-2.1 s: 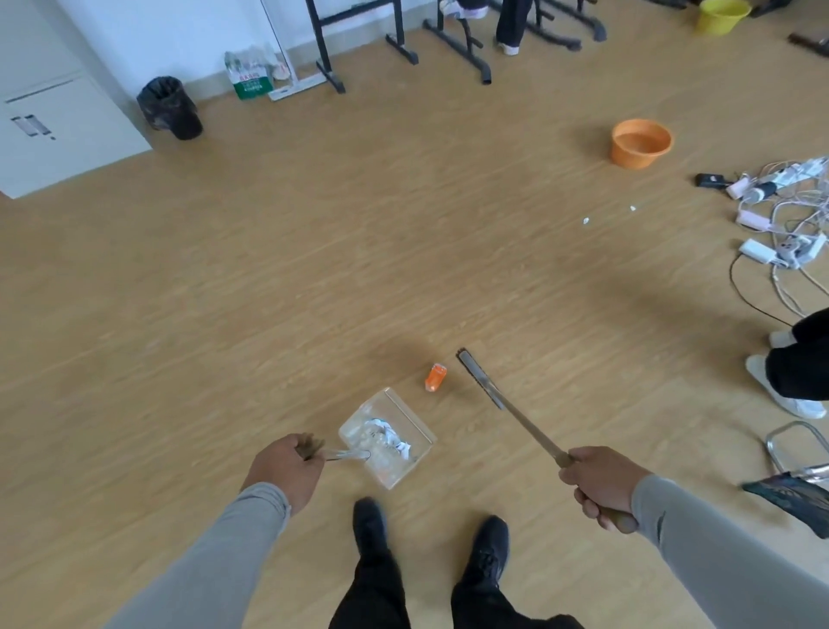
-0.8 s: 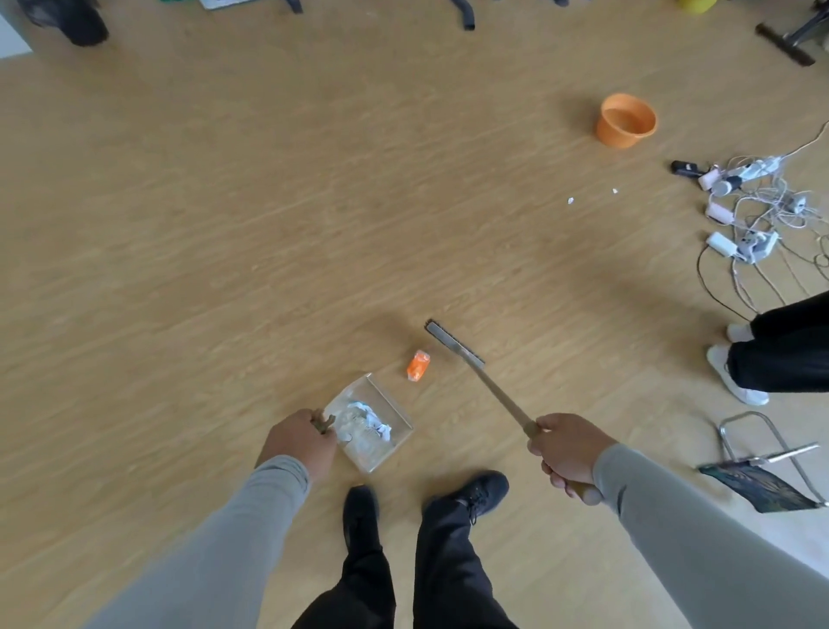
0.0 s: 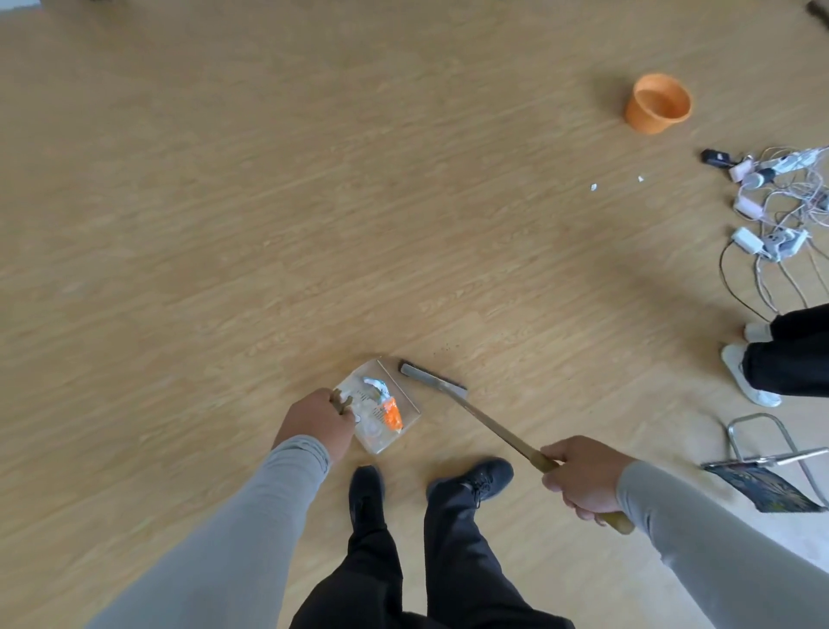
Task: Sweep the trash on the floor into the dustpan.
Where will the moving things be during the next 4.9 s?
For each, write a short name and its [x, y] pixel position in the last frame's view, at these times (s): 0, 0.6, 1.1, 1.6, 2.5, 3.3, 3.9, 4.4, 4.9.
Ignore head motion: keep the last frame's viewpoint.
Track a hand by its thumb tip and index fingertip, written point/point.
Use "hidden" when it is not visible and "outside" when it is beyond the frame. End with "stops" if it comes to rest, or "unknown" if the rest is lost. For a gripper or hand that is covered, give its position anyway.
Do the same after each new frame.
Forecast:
clear long-handled dustpan: [376, 407] [364, 409] [362, 410] [397, 340] [630, 251] [635, 103] [673, 60] [714, 46] [696, 58]
broom with metal handle: [495, 427] [499, 430] [497, 437] [541, 379] [777, 331] [762, 164] [786, 100] [809, 78] [789, 67]
orange wrapper: [392, 414] [380, 424] [379, 418] [396, 349] [494, 301] [527, 244] [539, 217] [557, 204] [559, 211]
crumpled white paper: [374, 392] [362, 404] [366, 411] [398, 338] [636, 251] [637, 103] [674, 61] [714, 46] [697, 57]
left hand: [344, 409]/[342, 408] [333, 411]/[335, 410] [321, 406]/[321, 406] [333, 331]/[331, 331] [557, 205]/[536, 215] [596, 76]/[577, 84] [646, 29]/[620, 34] [688, 26]/[676, 29] [676, 39]/[671, 39]
right hand: [560, 480]/[540, 478] [574, 486]/[555, 451] [586, 491]/[564, 458] [575, 432]/[571, 447] [800, 385]/[795, 400] [795, 201]/[785, 211] [813, 125]/[801, 133] outside/[828, 101] [821, 84]/[810, 88]

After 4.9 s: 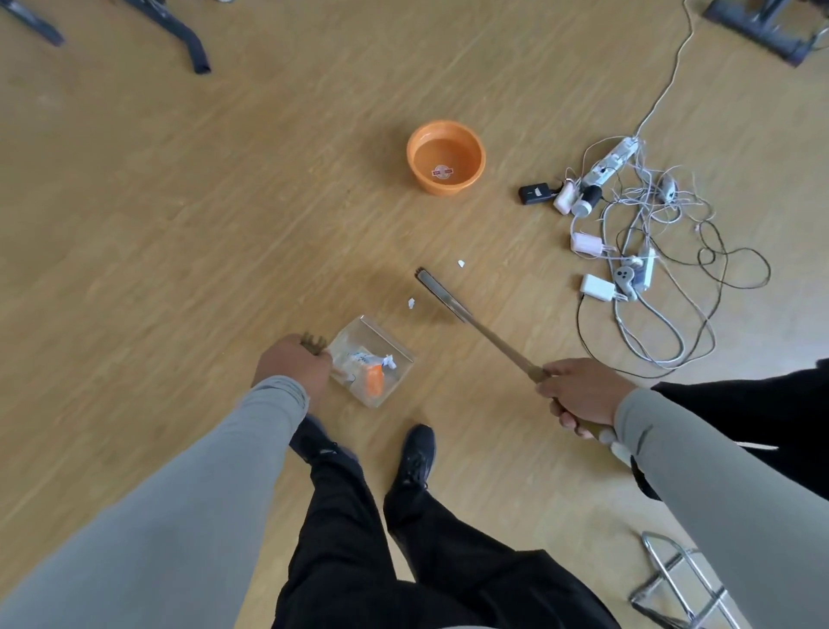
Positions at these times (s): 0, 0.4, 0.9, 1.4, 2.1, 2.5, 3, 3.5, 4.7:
clear long-handled dustpan: [368, 362] [357, 355] [350, 350] [355, 344] [358, 339] [356, 340] [352, 351] [284, 412] outside
broom with metal handle: [499, 342] [468, 319] [467, 338] [463, 341] [474, 318] [459, 320] [438, 333] [429, 329] outside
orange wrapper: [373, 379] [360, 372] [352, 366] [357, 359] [361, 357] [359, 357] [357, 367] [304, 428] outside
crumpled white paper: [369, 359] [356, 352] [347, 345] [353, 339] [357, 337] [354, 337] [352, 346] [286, 402] outside
left hand: [323, 350]/[317, 351] [318, 352]/[315, 356] [312, 341]/[309, 349] [315, 337]/[312, 345] [317, 335]/[315, 340] [317, 336]/[313, 342] [311, 355]/[308, 355] [170, 476]/[171, 481] outside
right hand: [545, 390]/[536, 380] [508, 355]/[498, 353] [539, 370]/[525, 354] [540, 373]/[526, 359] [514, 361]/[504, 358] [512, 364]/[500, 348] [499, 379]/[489, 361] [476, 364]/[469, 362] outside

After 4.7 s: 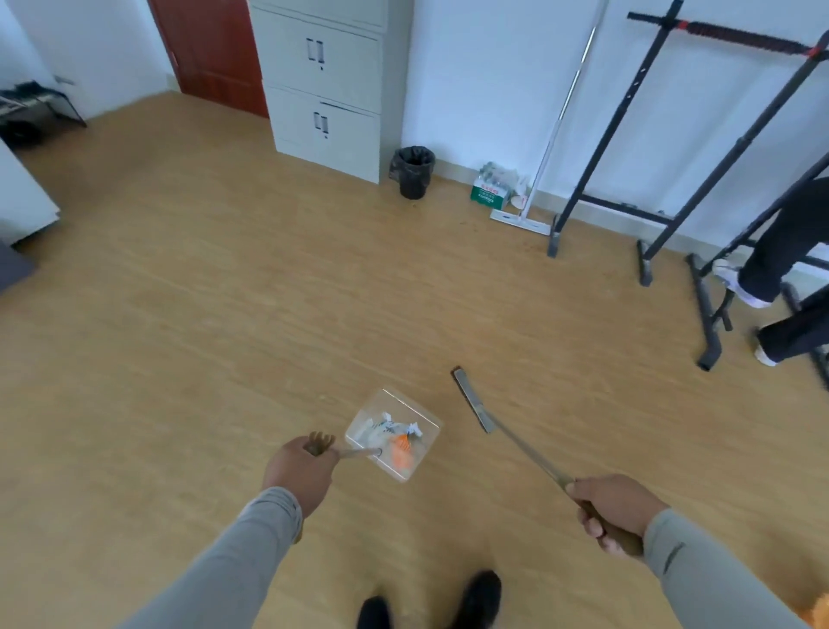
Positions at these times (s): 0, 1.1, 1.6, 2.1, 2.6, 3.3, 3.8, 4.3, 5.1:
clear long-handled dustpan: [391, 434] [480, 289] [455, 241] [432, 197] [477, 192] [529, 179] [544, 162] [561, 154] [609, 176]
broom with metal handle: [531, 454] [577, 320] [533, 280] [506, 239] [545, 238] [592, 222] [606, 196] [625, 187] [680, 197]
orange wrapper: [402, 450] [489, 300] [461, 251] [436, 206] [482, 201] [532, 187] [546, 168] [562, 159] [610, 180]
crumpled white paper: [396, 428] [483, 285] [460, 238] [436, 195] [481, 191] [533, 178] [547, 161] [564, 153] [611, 175]
left hand: [334, 452]/[333, 450] [426, 286]/[426, 292] [410, 235]/[410, 242] [399, 196]/[398, 199] [441, 182]/[441, 189] [495, 164]/[492, 171] [514, 150]/[510, 157] [537, 142]/[534, 146] [591, 163]/[588, 165]
right hand: [573, 496]/[574, 522] [601, 347]/[603, 360] [553, 297]/[553, 313] [522, 258]/[518, 267] [559, 251]/[556, 260] [602, 235]/[600, 241] [612, 204]/[609, 211] [630, 195]/[624, 200] [687, 203]/[682, 206]

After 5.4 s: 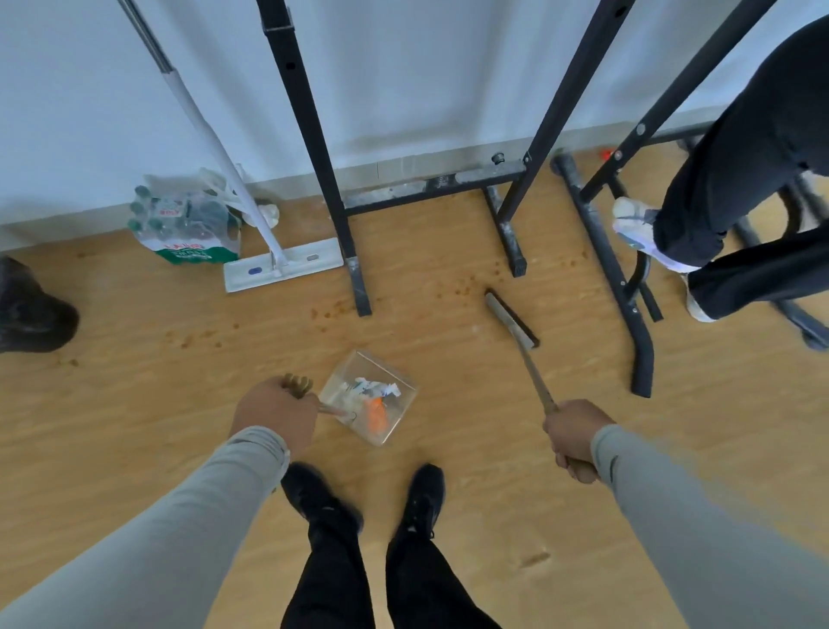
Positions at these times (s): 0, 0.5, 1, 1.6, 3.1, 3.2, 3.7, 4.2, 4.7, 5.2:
clear long-handled dustpan: [367, 398] [353, 394] [350, 391] [347, 404] [336, 414] [335, 411] [333, 408] [317, 416] [264, 426] [253, 374]
broom with metal handle: [535, 376] [516, 402] [460, 361] [557, 413] [471, 448] [492, 437] [447, 450] [465, 430] [423, 421] [456, 310]
orange wrapper: [376, 414] [361, 410] [355, 407] [355, 421] [334, 432] [329, 431] [326, 430] [295, 439] [260, 450] [261, 397]
crumpled white paper: [373, 388] [358, 384] [353, 383] [354, 394] [333, 401] [333, 397] [332, 394] [316, 404] [261, 408] [244, 357]
left hand: [307, 395]/[304, 396] [308, 396]/[309, 404] [308, 392]/[308, 400] [296, 412]/[290, 419] [305, 413]/[302, 412] [303, 414]/[301, 414] [302, 410]/[300, 410] [299, 418]/[298, 414] [228, 420]/[231, 388] [207, 362]/[214, 359]
right hand: [560, 424]/[552, 429] [573, 459]/[560, 440] [541, 435]/[506, 394] [653, 493]/[633, 461] [564, 525]/[537, 485] [600, 517]/[568, 481] [509, 522]/[496, 478] [510, 519]/[501, 475] [504, 510]/[499, 465] [507, 367]/[502, 373]

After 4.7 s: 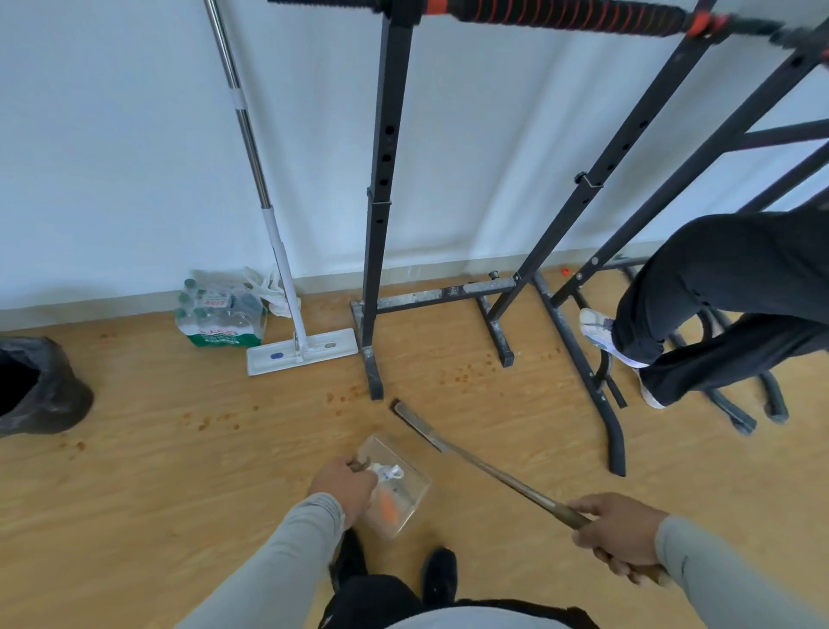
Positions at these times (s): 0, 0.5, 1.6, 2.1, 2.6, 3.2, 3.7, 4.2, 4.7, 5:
clear long-handled dustpan: [389, 486] [391, 444] [477, 379] [474, 375] [465, 365] [464, 368] [468, 374] [475, 374] [474, 375] [470, 370]
broom with metal handle: [508, 480] [521, 399] [534, 344] [545, 306] [530, 333] [519, 335] [551, 321] [533, 369] [537, 312] [467, 308]
orange wrapper: [387, 506] [399, 461] [489, 387] [487, 384] [476, 372] [476, 377] [481, 382] [487, 382] [487, 384] [482, 378]
crumpled white paper: [386, 472] [385, 431] [471, 374] [469, 369] [459, 360] [460, 363] stops
left hand: [370, 480]/[354, 458] [364, 435]/[357, 433] [461, 409]/[456, 410] [468, 400]/[466, 405] [453, 394]/[454, 398] [459, 393]/[463, 397] [460, 391]/[465, 397] [460, 392]/[464, 398] [465, 393]/[470, 399] [459, 396]/[466, 402]
right hand: [581, 538]/[565, 511] [562, 439]/[557, 444] [578, 379]/[556, 364] [594, 323]/[581, 316] [579, 363]/[565, 352] [561, 368]/[547, 355] [616, 343]/[600, 337] [581, 401]/[569, 403] [577, 332]/[573, 337] [494, 334]/[484, 330]

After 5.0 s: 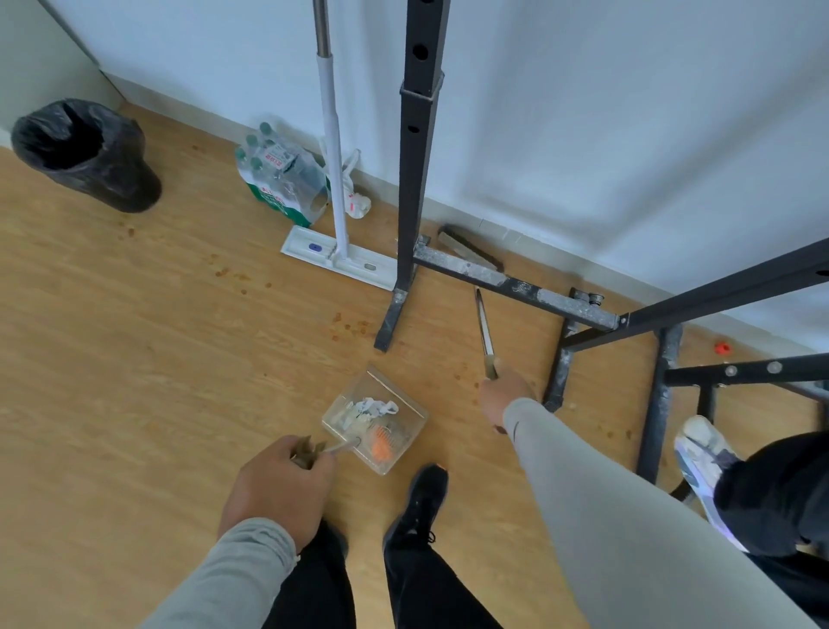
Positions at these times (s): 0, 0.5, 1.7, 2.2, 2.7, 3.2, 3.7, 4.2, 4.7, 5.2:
clear long-handled dustpan: [374, 420] [362, 433] [345, 574] [392, 554] [387, 553] [384, 561] [367, 555] [366, 571] [307, 595] [261, 574]
broom with metal handle: [484, 324] [481, 440] outside [655, 556] outside outside outside outside outside [428, 554]
orange wrapper: [381, 444] [369, 457] [340, 607] [390, 585] [385, 584] [380, 592] [361, 587] [358, 601] [303, 628] [251, 604]
crumpled white paper: [373, 409] [362, 420] [347, 555] [398, 540] [393, 536] [388, 545] [370, 539] [367, 552] [315, 576] [270, 556]
left hand: [323, 447]/[324, 462] [319, 455]/[318, 472] [307, 558]/[300, 521] [322, 559]/[320, 555] [329, 559]/[328, 548] [332, 547]/[328, 543] [325, 548]/[324, 523] [331, 532]/[323, 527] [244, 596]/[251, 558] [220, 577]/[217, 568]
right hand: [492, 384]/[490, 367] [560, 589]/[533, 511] outside outside/[646, 624] outside outside outside outside outside outside/[448, 610]

